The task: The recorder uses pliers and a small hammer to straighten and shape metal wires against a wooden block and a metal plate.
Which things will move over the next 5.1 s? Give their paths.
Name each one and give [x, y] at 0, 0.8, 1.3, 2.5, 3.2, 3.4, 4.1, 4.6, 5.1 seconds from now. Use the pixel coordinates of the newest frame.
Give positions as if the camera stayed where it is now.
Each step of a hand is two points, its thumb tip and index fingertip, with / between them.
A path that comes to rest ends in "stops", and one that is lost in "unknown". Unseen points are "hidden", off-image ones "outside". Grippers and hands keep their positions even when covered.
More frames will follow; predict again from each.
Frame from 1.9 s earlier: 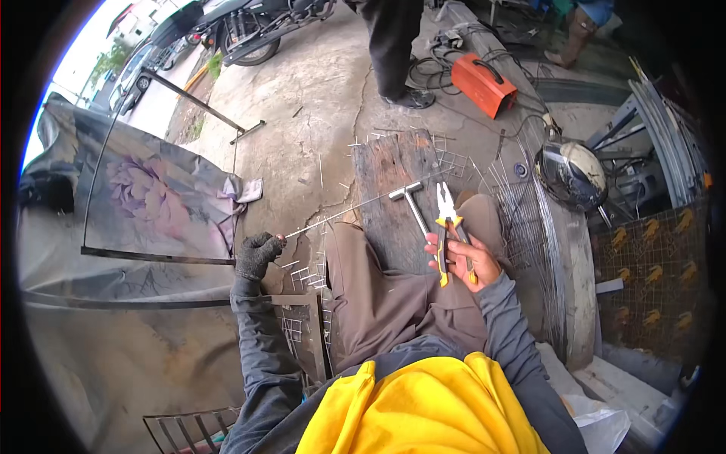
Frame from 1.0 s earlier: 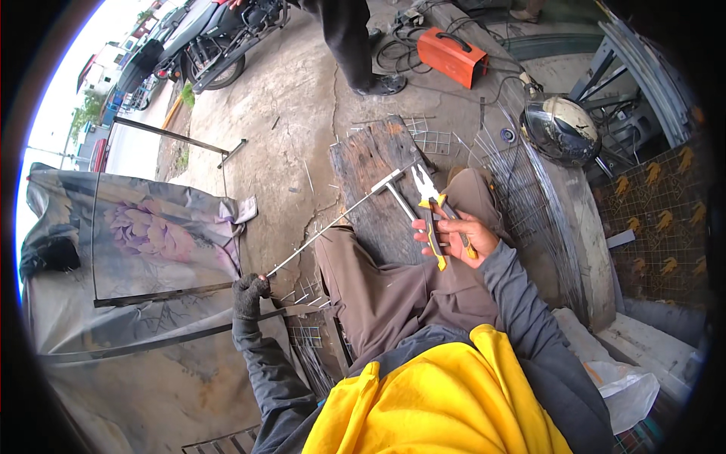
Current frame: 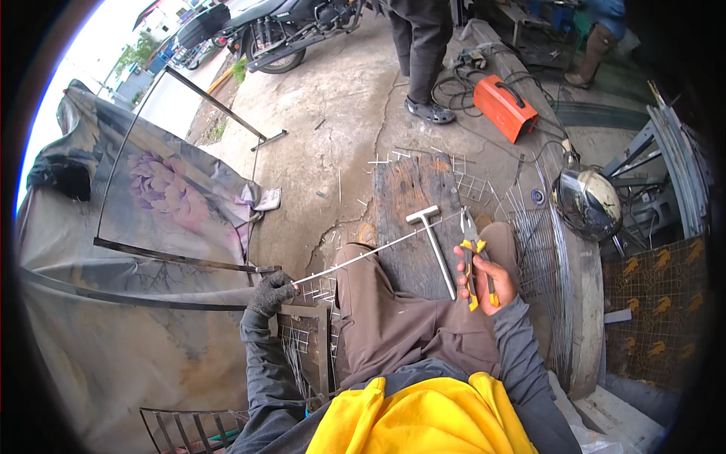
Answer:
yellow and black pliers: [474, 252] [482, 244] [408, 256] [398, 306] [410, 317] [407, 316] [400, 319] [400, 320] [404, 324]
long thin metal wire: [378, 250] [365, 226] [354, 183] [427, 248] [433, 256] [434, 254] stops
left hand: [296, 289]/[292, 291] [274, 240]/[281, 236] [312, 217]/[303, 198] [373, 273]/[362, 266] [390, 293]/[383, 286] [384, 285]/[378, 282] [380, 276]/[373, 275] [381, 275]/[372, 277] [381, 288]/[376, 284]
right hand: [480, 258]/[460, 252] [489, 246]/[470, 234] [407, 283]/[400, 257] [391, 324]/[385, 305] [399, 333]/[390, 319] [398, 333]/[391, 311] [395, 342]/[387, 317] [393, 344]/[387, 323] [394, 340]/[388, 331]

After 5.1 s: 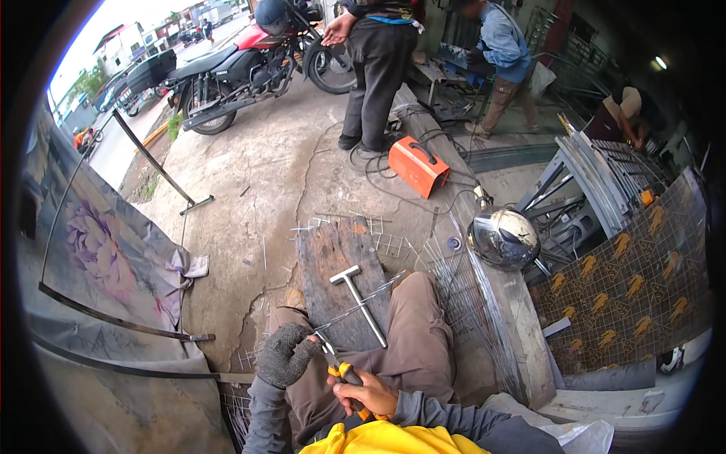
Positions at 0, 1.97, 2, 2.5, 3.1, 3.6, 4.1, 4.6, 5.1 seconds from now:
yellow and black pliers: [343, 373] [357, 362] [360, 360] [370, 349] [402, 313] [411, 318] [402, 326] stops
long thin metal wire: [360, 304] [385, 291] [385, 290] [394, 285] [432, 231] [440, 285] hidden hidden hidden
left hand: [316, 343]/[311, 340] [344, 331]/[323, 319] [347, 329]/[325, 316] [357, 327]/[340, 306] [300, 310]/[302, 306] [207, 338]/[206, 333] [251, 387]/[253, 388] [230, 374]/[232, 366] [272, 383]/[277, 386]
right hand: [336, 388]/[329, 382] [347, 377]/[344, 374] [350, 375]/[347, 373] [364, 359]/[367, 350] [396, 332]/[401, 323] [404, 334]/[407, 327] [397, 340]/[405, 330] stops

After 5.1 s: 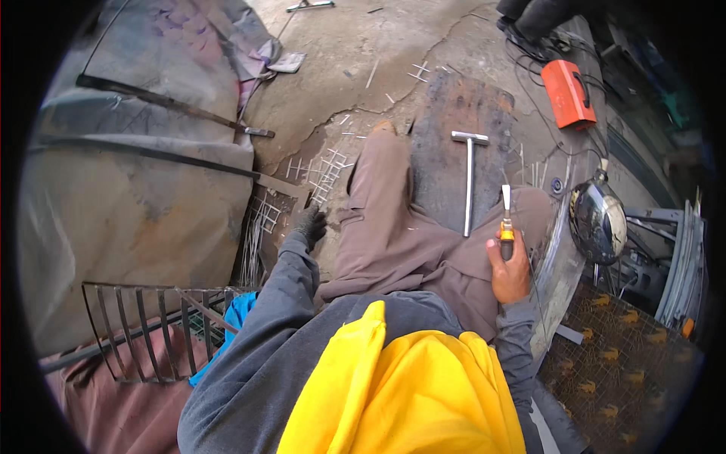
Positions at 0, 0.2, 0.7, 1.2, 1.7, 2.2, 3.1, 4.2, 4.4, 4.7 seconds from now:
yellow and black pliers: [507, 230] [498, 227] [503, 225] [508, 224] [513, 222] [501, 204] stops
metal wire strip with short cross stubs: hidden hidden [537, 285] [531, 255] [420, 136] [389, 140] [418, 154] [429, 151] [409, 146] [375, 139]
left hand: [316, 205]/[319, 211] [317, 147]/[318, 142] [539, 304]/[561, 275] [529, 266]/[541, 258] [415, 146]/[421, 138] [391, 161]/[388, 151] [414, 158]/[407, 124] [416, 160]/[418, 143] [416, 152]/[419, 134] [421, 144]/[417, 133]
right hand: [492, 244]/[502, 234] [487, 241]/[504, 226] [446, 266]/[452, 243] [443, 272]/[450, 258] [505, 233]/[499, 216] [495, 215]/[486, 196] [488, 208]/[479, 196] stops

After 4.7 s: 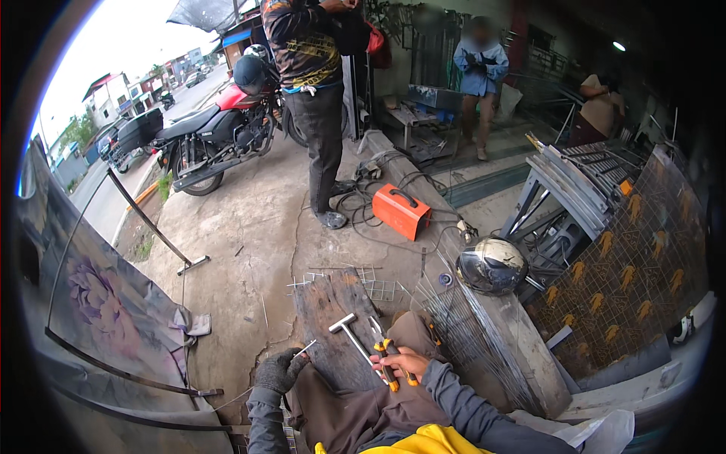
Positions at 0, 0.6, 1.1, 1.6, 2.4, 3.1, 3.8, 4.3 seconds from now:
yellow and black pliers: [385, 347] [386, 348] [392, 344] [390, 345] [355, 387] [356, 390] [351, 396] [356, 403]
metal wire strip with short cross stubs: [278, 370] [316, 380] [307, 364] [305, 366] [317, 363] [324, 368] [327, 365] [334, 371]
left hand: [304, 357]/[301, 350] [323, 367]/[324, 366] [297, 358]/[306, 369] [294, 364]/[301, 369] [313, 364]/[313, 379] [315, 368]/[315, 385] [340, 382]/[330, 360] [344, 380]/[339, 369]
right hand: [383, 360]/[376, 354] [384, 360]/[377, 355] [391, 356]/[384, 347] [389, 354]/[382, 345] [362, 401]/[344, 386] [357, 400]/[347, 404] [349, 408]/[347, 409] [352, 416]/[354, 417]

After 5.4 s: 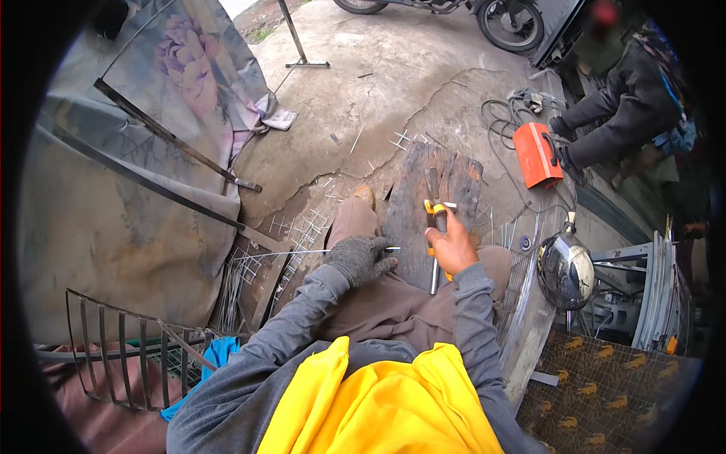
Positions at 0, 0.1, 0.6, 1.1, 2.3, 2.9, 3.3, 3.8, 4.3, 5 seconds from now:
yellow and black pliers: [436, 213] [439, 230] [390, 285] [385, 291] [398, 292] [403, 272] [425, 230] [397, 248] [386, 281] [390, 284]
metal wire strip with short cross stubs: [318, 251] [317, 251] [379, 219] [405, 236] [418, 248] [422, 236] [441, 189] [438, 211] [435, 237] [429, 241]
left hand: [394, 266]/[388, 251] [395, 263]/[387, 248] [371, 186]/[400, 218] [403, 231]/[399, 239] [403, 265]/[407, 251] [405, 254]/[410, 239] [361, 202]/[363, 205] [367, 204]/[370, 210] [422, 241]/[420, 245] [421, 243]/[425, 228]
right hand: [432, 233]/[439, 208] [432, 249]/[437, 227] [387, 305]/[378, 286] [376, 305]/[372, 301] [386, 299]/[381, 303] [394, 281]/[404, 270] [413, 241]/[431, 223] [395, 270]/[394, 249] [377, 300]/[372, 281] [381, 294]/[372, 282]

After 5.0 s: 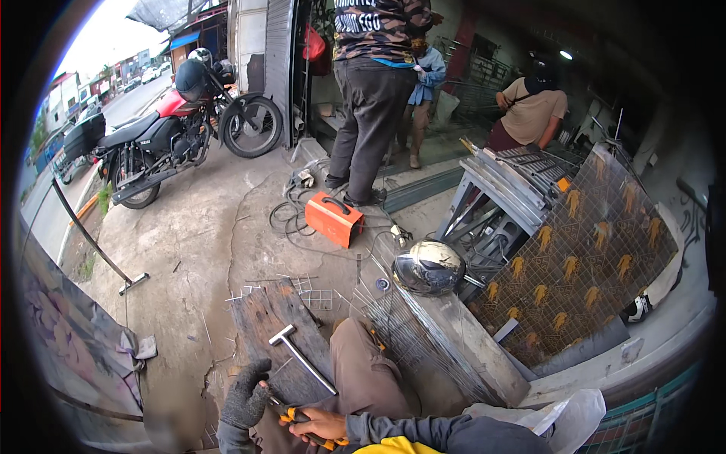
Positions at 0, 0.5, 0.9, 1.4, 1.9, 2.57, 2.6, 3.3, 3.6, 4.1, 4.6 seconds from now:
yellow and black pliers: [292, 417] [300, 414] [300, 416] [298, 421] [299, 422] [298, 419] [298, 418] [292, 410] [225, 349] [279, 413] [286, 416]
metal wire strip with short cross stubs: [280, 372] [289, 368] [287, 368] [288, 371] [289, 371] [294, 372] [294, 370] [234, 367] [192, 371] [262, 348] [290, 361]
left hand: [267, 381]/[268, 367] [275, 399]/[268, 383] [280, 402]/[269, 383] [279, 402]/[270, 385] [280, 404]/[271, 386] [282, 405]/[275, 384] [282, 405]/[275, 384] [233, 391]/[236, 387] [198, 396]/[213, 395] [241, 374]/[243, 372] [273, 377]/[269, 378]
right hand: [291, 428]/[281, 425] [298, 427]/[289, 423] [298, 429]/[287, 418] [298, 433]/[286, 424] [297, 433]/[287, 427] [295, 427]/[293, 419] [296, 427]/[293, 420] [298, 429]/[275, 422] [233, 366]/[226, 349] [285, 429]/[272, 416] [290, 434]/[277, 423]

